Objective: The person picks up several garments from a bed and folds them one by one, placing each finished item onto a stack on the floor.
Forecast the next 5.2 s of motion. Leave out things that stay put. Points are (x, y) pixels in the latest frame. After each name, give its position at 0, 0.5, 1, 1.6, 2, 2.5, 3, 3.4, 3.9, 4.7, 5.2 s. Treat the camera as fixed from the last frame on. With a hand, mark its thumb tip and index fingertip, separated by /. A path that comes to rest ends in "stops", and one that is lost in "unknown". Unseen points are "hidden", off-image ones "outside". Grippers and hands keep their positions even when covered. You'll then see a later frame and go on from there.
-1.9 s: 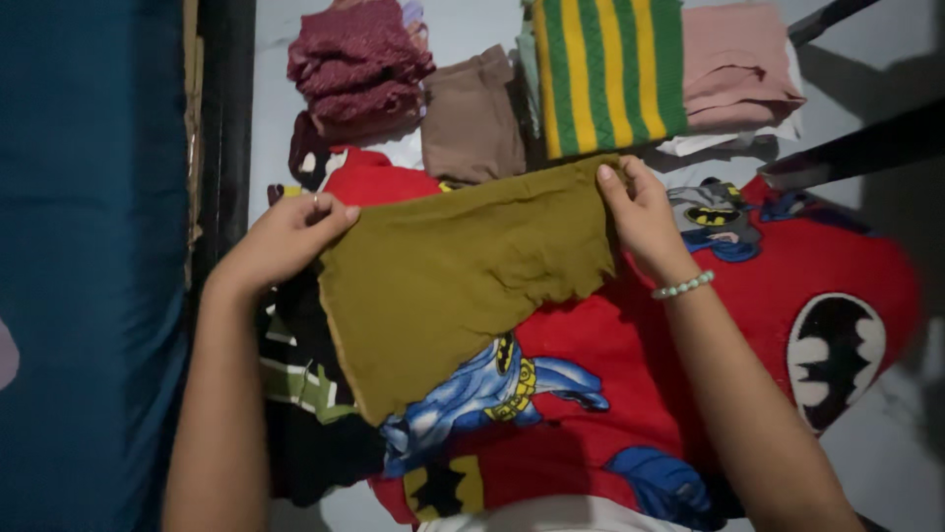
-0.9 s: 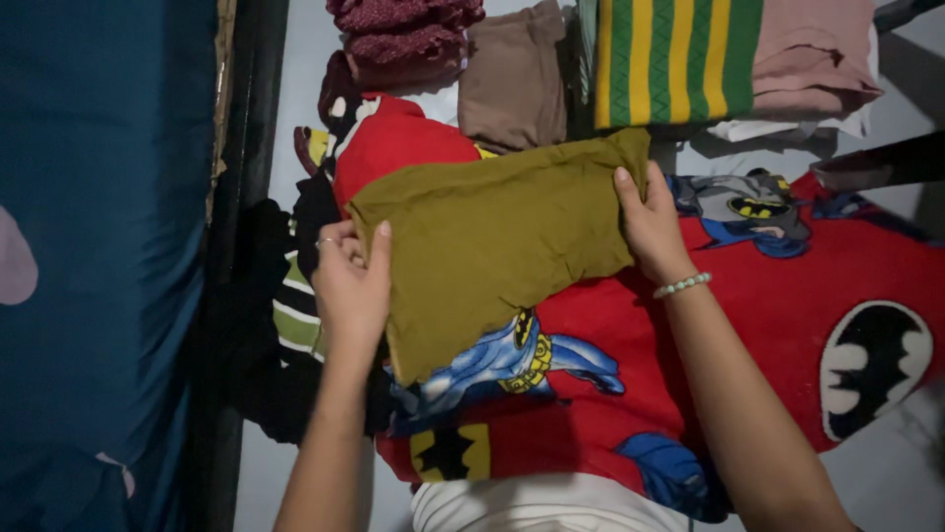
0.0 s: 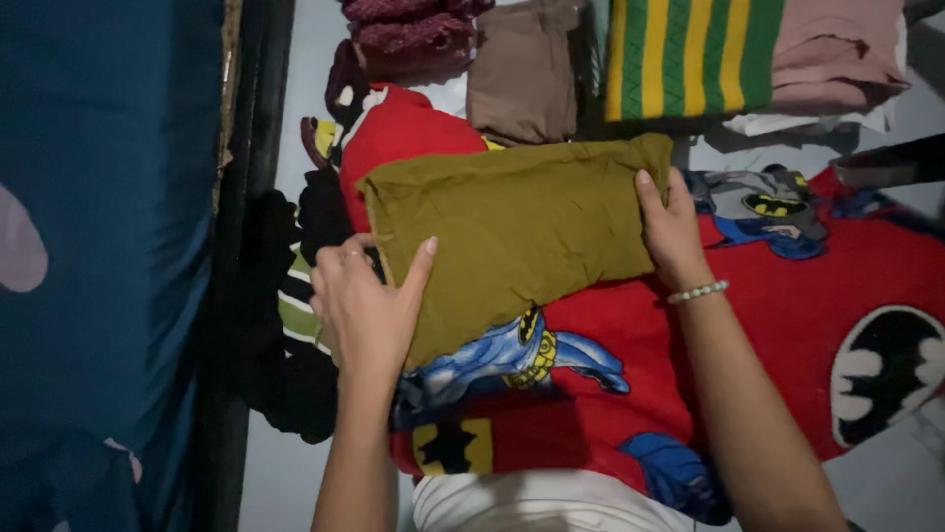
olive green garment: (509, 233) (507, 235) (501, 239) (460, 224) (463, 221) (425, 252) (487, 230) (490, 229) (440, 237) (438, 243) (540, 244)
left hand: (427, 249)/(370, 245) (426, 260)/(397, 277) (409, 256)/(402, 240) (328, 249)/(317, 202) (359, 271)/(342, 235) (343, 314)/(313, 245) (493, 253)/(421, 184) (486, 254)/(466, 193) (401, 227)/(377, 210) (439, 225)/(405, 207) (539, 177)/(535, 128)
right hand: (642, 174)/(634, 164) (634, 177)/(627, 165) (633, 179)/(625, 163) (628, 144)/(618, 118) (593, 157)/(582, 143) (574, 174)/(561, 159) (572, 186)/(563, 165) (554, 194)/(553, 171) (453, 266)/(446, 217) (449, 283)/(469, 209) (543, 227)/(535, 202)

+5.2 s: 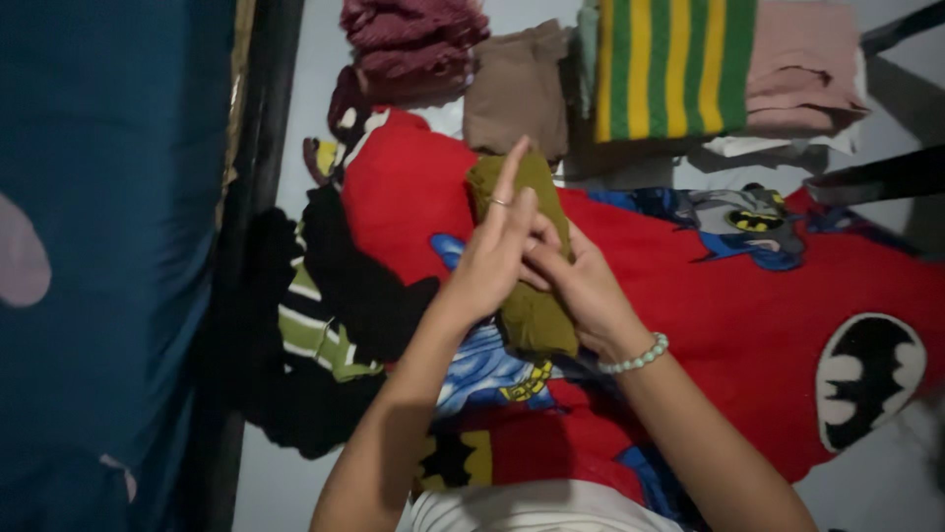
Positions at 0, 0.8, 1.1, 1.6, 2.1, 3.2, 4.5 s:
olive green garment: (529, 259) (720, 37) (711, 21) (714, 13) (714, 17) (682, 54) (682, 54)
black garment: (357, 281) (357, 281) (357, 281) (357, 281) (357, 281) (381, 268) (508, 237)
left hand: (527, 195)/(523, 148) (696, 30)/(654, 2) (687, 68)/(631, 31) (659, 106)/(635, 44) (591, 145)/(579, 99) (321, 237)/(315, 215) (580, 279)/(543, 249)
right hand: (532, 243)/(524, 218) outside outside (651, 20)/outside (665, 19)/outside (487, 272)/(484, 271) (661, 281)/(652, 258)

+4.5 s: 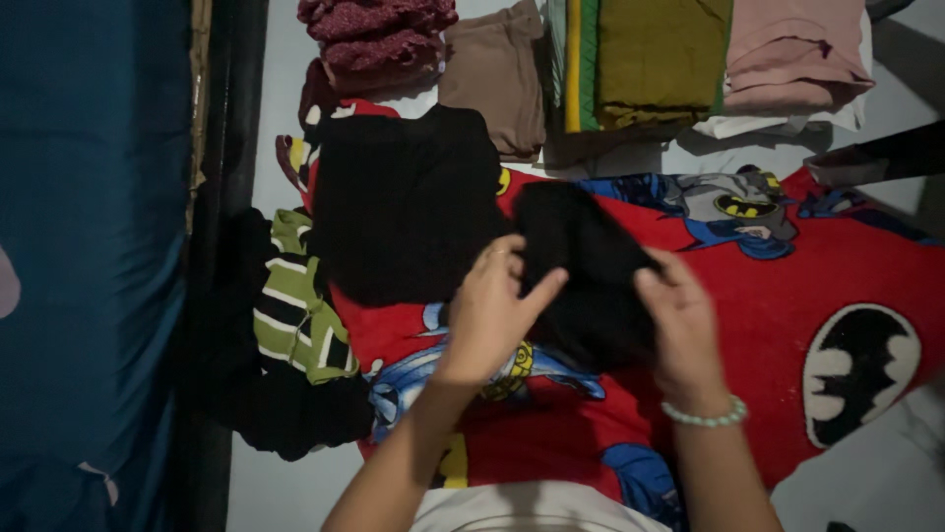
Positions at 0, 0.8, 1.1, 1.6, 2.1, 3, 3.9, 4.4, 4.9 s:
black garment: (480, 229) (479, 240) (452, 211) (460, 221) (479, 235) (528, 253) (570, 216) (474, 202) (440, 230)
left hand: (555, 272)/(519, 241) (456, 296)/(456, 270) (528, 284)/(521, 247) (474, 286)/(473, 262) (483, 311)/(461, 262) (473, 222)/(501, 210) (523, 274)/(523, 267) (517, 328)/(508, 268) (251, 163)/(216, 150)
right hand: (640, 273)/(633, 249) (628, 277)/(647, 229) (571, 285)/(562, 239) (532, 271)/(535, 241) (563, 245)/(558, 212) (579, 234)/(584, 206) (612, 177)/(585, 167) (550, 224)/(568, 163) (604, 213)/(583, 203)

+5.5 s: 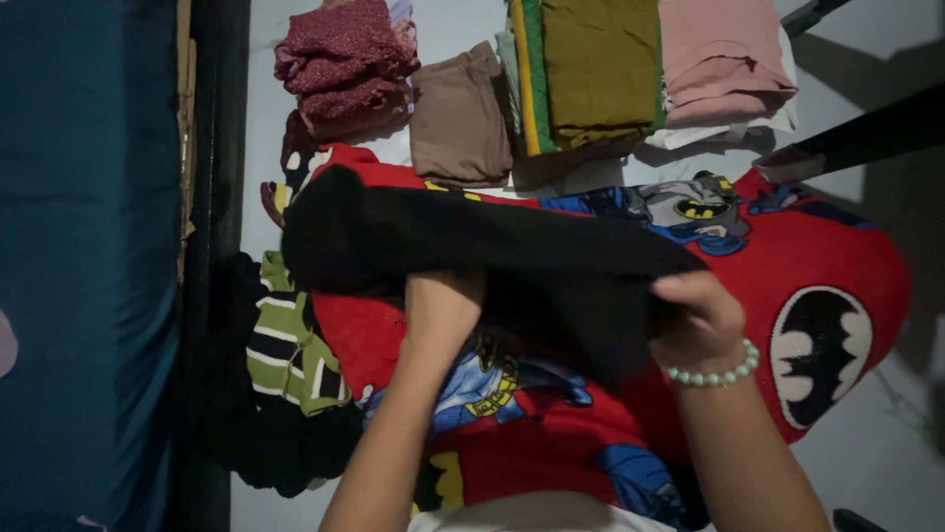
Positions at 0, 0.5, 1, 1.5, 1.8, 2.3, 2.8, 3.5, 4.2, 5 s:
black garment: (502, 259) (545, 258) (589, 300) (511, 260) (520, 260) (552, 269) (649, 276) (535, 291) (453, 318) (469, 360)
left hand: (480, 251)/(479, 236) (487, 227)/(480, 200) (545, 289)/(548, 261) (397, 257)/(451, 238) (462, 249)/(496, 267) (555, 307)/(541, 227) (532, 260)/(480, 182) (324, 397)/(378, 345) (332, 220)/(303, 191) (420, 257)/(417, 234)
right hand: (671, 277)/(620, 252) (615, 280)/(591, 229) (688, 340)/(648, 264) (639, 213)/(643, 193) (612, 274)/(609, 255) (648, 261)/(603, 268) (695, 365)/(700, 262) (743, 355)/(736, 291) (519, 241)/(514, 213) (449, 248)/(420, 209)

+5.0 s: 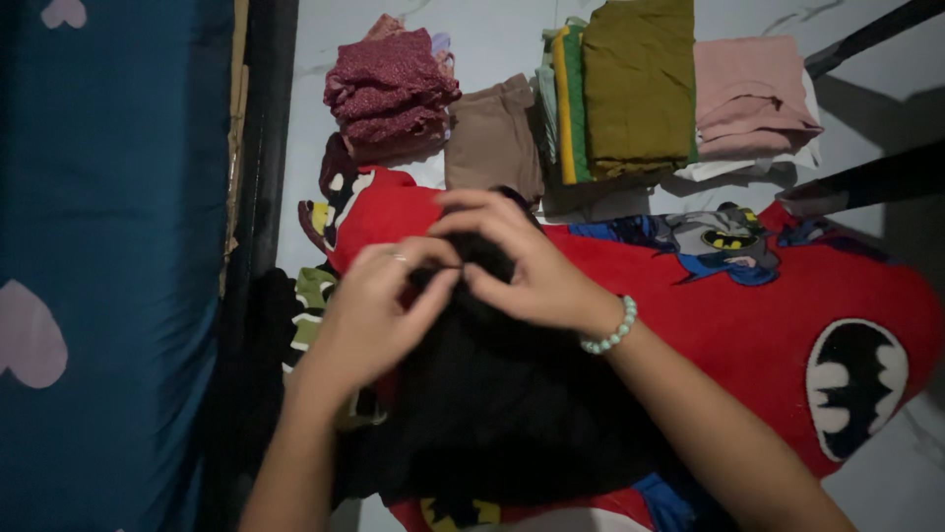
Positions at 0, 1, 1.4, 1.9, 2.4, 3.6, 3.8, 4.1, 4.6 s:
black garment: (495, 384) (504, 343) (548, 254) (596, 56) (667, 165) (863, 251) (828, 207) (723, 162) (667, 276)
left hand: (448, 281)/(445, 258) (284, 297)/(290, 313) (307, 132)/(307, 96) outside (298, 151)/(292, 70) (528, 218)/(536, 175) (456, 187)/(464, 148) (400, 139)/(395, 96) (369, 188)/(366, 144)
right hand: (475, 272)/(448, 234) (636, 240)/(627, 226) (853, 124)/(847, 115) (909, 169)/(912, 138) outside outside outside outside (915, 250)/(893, 253)

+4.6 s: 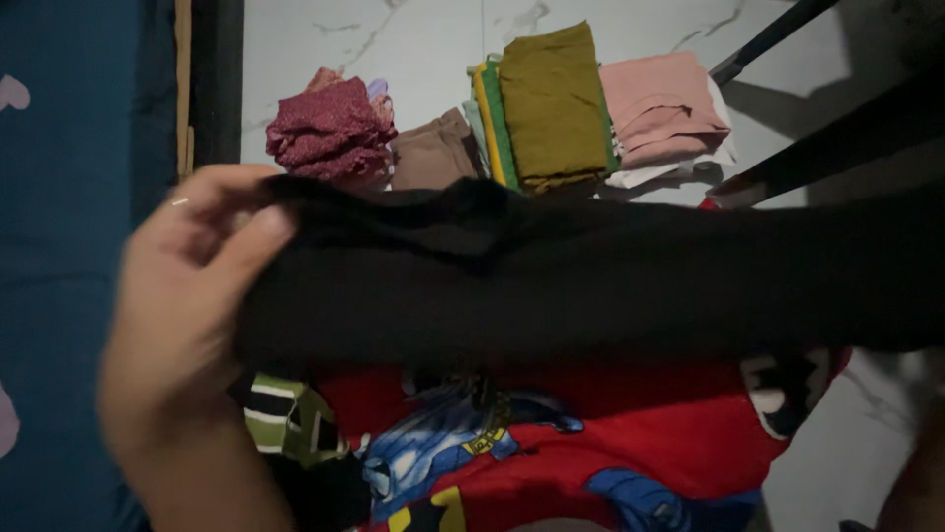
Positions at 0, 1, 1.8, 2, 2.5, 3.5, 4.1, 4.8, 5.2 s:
black garment: (591, 278) (566, 309) (557, 318) (562, 316) (559, 312) (588, 136) (568, 307) (548, 329) (555, 325)
left hand: (291, 227)/(288, 188) (396, 283)/(405, 251) (379, 240)/(378, 237) (395, 239)/(366, 236) (374, 240)/(382, 223) (202, 55)/(189, 24) (346, 371)/(338, 351) (342, 447)/(325, 435) (384, 390)/(369, 391)
right hand: (816, 229)/(801, 234) (741, 233)/(744, 231) (708, 273)/(717, 263) (720, 273)/(749, 216) (712, 292)/(701, 282) outside/(944, 155) (793, 342)/(797, 328) (782, 385)/(799, 361) (753, 346)/(777, 328)

